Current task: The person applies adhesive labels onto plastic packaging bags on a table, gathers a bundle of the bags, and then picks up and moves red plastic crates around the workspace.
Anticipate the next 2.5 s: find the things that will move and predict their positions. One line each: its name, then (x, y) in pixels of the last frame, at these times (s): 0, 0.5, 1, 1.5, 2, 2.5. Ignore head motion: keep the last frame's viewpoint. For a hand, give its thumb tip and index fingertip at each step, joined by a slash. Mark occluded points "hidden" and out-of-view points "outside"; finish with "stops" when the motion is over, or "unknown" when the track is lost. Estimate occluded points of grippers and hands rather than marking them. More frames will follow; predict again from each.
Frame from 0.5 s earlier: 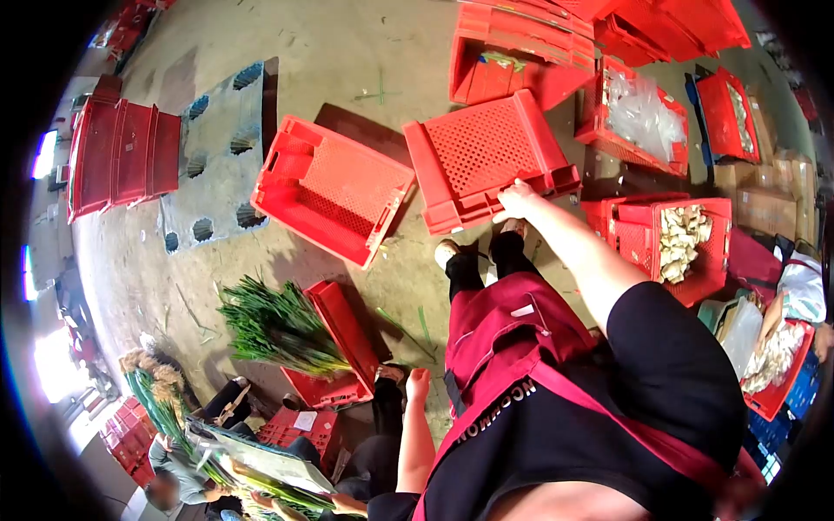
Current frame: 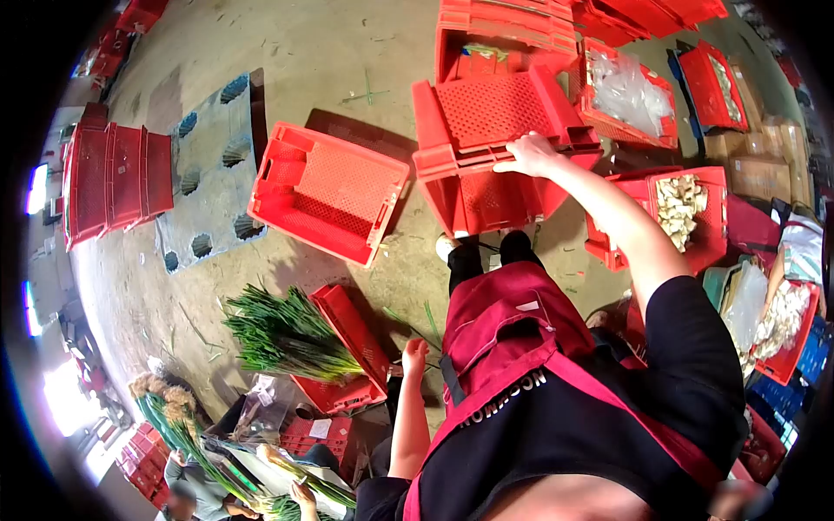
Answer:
red perforated plastic crate: (502, 147) (569, 168) (598, 172) (600, 149) (644, 177) (638, 130)
left hand: (424, 342)/(424, 340) (419, 303)/(421, 303) (391, 261)/(407, 244) (415, 283)/(421, 264) (455, 314)/(454, 283) (518, 326)/(497, 315)
right hand: (499, 170)/(520, 156) (644, 175)/(640, 154) (805, 249)/(793, 227) (784, 134)/(774, 133) (794, 146)/(779, 128) unknown

